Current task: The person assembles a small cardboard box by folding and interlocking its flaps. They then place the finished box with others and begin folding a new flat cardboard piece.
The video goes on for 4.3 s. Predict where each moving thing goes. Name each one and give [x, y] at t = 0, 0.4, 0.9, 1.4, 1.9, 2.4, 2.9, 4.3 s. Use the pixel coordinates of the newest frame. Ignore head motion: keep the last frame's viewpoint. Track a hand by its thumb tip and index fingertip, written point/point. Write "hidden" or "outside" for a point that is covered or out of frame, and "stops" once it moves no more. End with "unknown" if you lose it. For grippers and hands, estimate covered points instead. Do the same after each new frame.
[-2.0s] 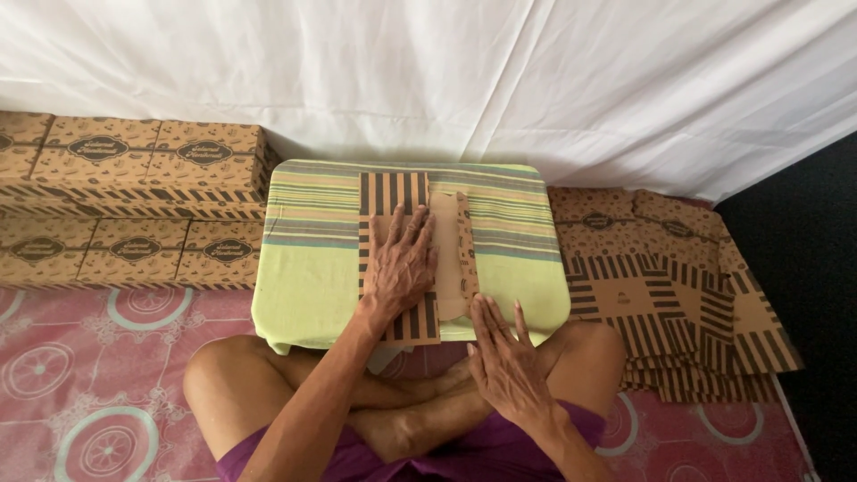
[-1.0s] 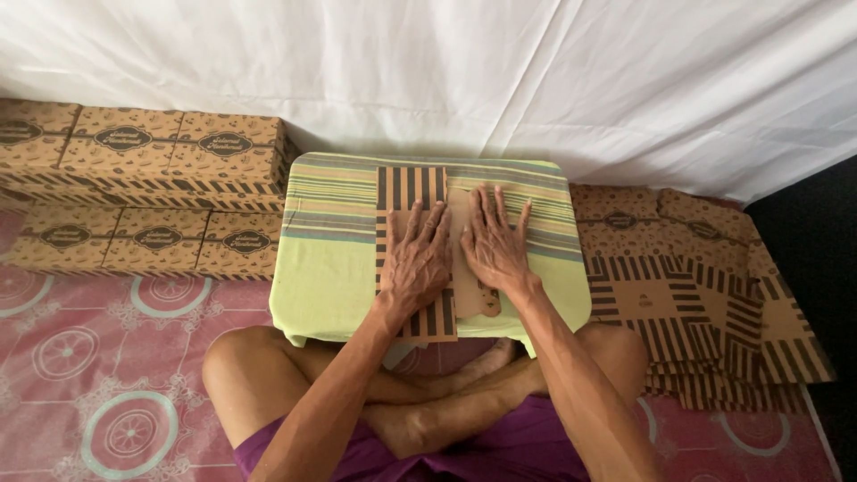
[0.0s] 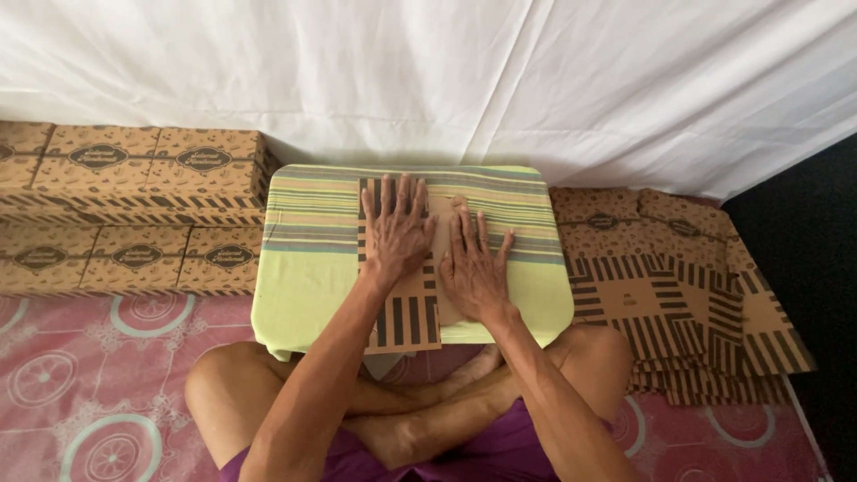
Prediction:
left hand: [438, 216]/[424, 181] [434, 284]/[428, 244] [413, 238]/[403, 202] [444, 220]/[429, 184] [408, 214]/[384, 181] [420, 269]/[391, 234] [423, 268]/[402, 229] [387, 253]/[373, 231]
right hand: [447, 256]/[452, 215] [448, 257]/[452, 216] [447, 259]/[453, 217] [446, 258]/[451, 217] [446, 259]/[452, 218] [447, 260]/[453, 219] [446, 257]/[452, 217] [475, 283]/[472, 276]

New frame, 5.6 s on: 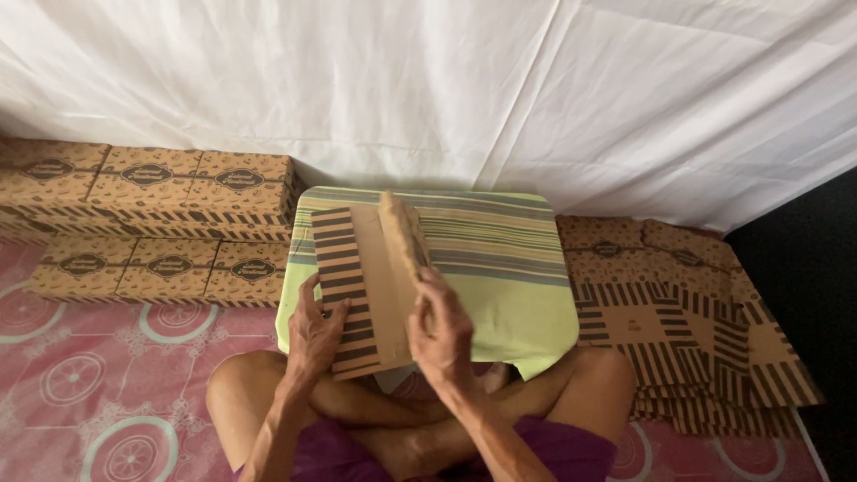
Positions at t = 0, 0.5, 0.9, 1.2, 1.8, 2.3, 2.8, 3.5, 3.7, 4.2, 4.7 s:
left hand: [352, 302]/[324, 273] [351, 304]/[323, 274] [388, 279]/[386, 244] [402, 280]/[390, 248] stops
right hand: [423, 304]/[419, 287] [370, 331]/[368, 312] [391, 320]/[389, 298] [410, 283]/[414, 252] [417, 273]/[416, 246] [432, 308]/[429, 275] [446, 342]/[439, 309] [440, 361]/[449, 315] [432, 340]/[440, 295] [413, 295]/[427, 257] [405, 267]/[415, 238]

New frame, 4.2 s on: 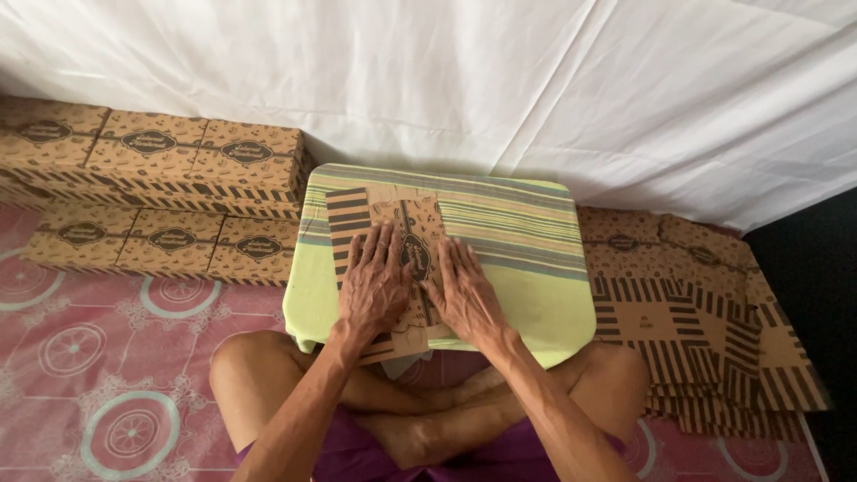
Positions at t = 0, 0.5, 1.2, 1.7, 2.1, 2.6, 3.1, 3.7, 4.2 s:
right hand: [423, 283]/[439, 244] [416, 253]/[428, 223] [423, 283]/[436, 250] [430, 323]/[446, 284] [438, 361]/[457, 309] [422, 320]/[440, 272] [427, 259]/[430, 226] [417, 275]/[419, 236] [417, 307]/[415, 263]

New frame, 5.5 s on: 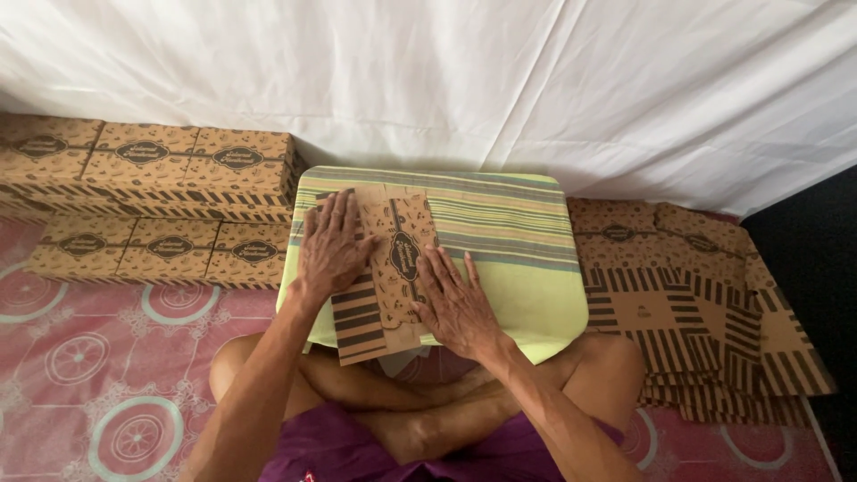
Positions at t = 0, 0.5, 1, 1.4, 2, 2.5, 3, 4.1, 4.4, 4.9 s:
printed brown cardboard box blank: [384, 270] [384, 272] [386, 273] [384, 274] [397, 273] [422, 272] [423, 265] [423, 256] stops
left hand: [381, 238]/[354, 202] [334, 252]/[305, 228] [396, 343]/[350, 302] [354, 352]/[328, 319] [282, 340]/[274, 316] [308, 321]/[318, 290] [339, 339]/[359, 319] [385, 326]/[395, 300] [394, 338]/[398, 300] [332, 329]/[354, 301]
right hand: [413, 305]/[414, 259] [400, 341]/[415, 268] [399, 334]/[413, 264] [423, 317]/[430, 270] [515, 279]/[530, 258] [542, 308]/[559, 289] [530, 315]/[528, 305] [448, 296]/[439, 276] [428, 323]/[411, 306] [383, 346]/[377, 304]

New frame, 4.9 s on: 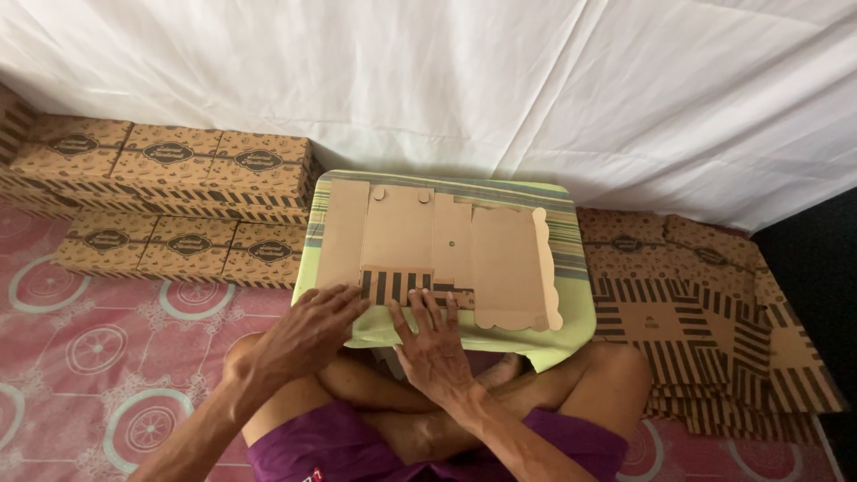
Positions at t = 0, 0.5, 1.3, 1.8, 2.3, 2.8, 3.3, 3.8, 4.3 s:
left hand: [346, 327]/[368, 300] [357, 291]/[334, 224] [339, 299]/[305, 238] [299, 300]/[296, 241] [399, 320]/[391, 274] [417, 337]/[414, 289] [430, 349]/[427, 287] [423, 346]/[436, 293] [419, 344]/[437, 293]
right hand: [395, 345]/[391, 303] [390, 343]/[375, 296] [385, 331]/[354, 285] [388, 332]/[354, 285] [400, 343]/[378, 291] [451, 340]/[443, 300] [436, 337]/[428, 295] [504, 329]/[497, 309] [525, 324]/[514, 309]

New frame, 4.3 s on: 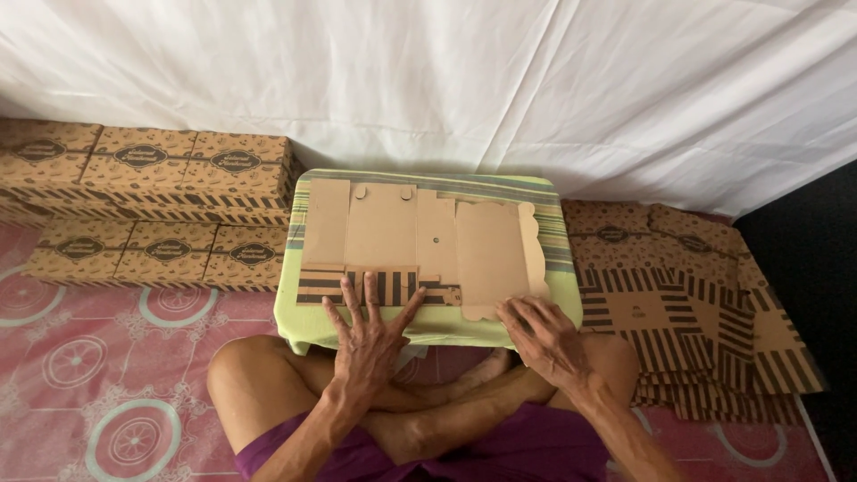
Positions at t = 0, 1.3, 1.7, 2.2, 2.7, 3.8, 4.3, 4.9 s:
left hand: [407, 344]/[422, 292] [417, 323]/[458, 295] [429, 329]/[458, 293] [452, 341]/[478, 301] [478, 343]/[491, 298] [463, 342]/[491, 298] [478, 342]/[492, 297] [445, 335]/[454, 300]
right hand: [512, 320]/[500, 305] [495, 338]/[486, 304] [490, 336]/[488, 300] [499, 339]/[495, 306] [550, 325]/[532, 298] [493, 337]/[507, 300] [480, 345]/[497, 303] [482, 341]/[501, 303]

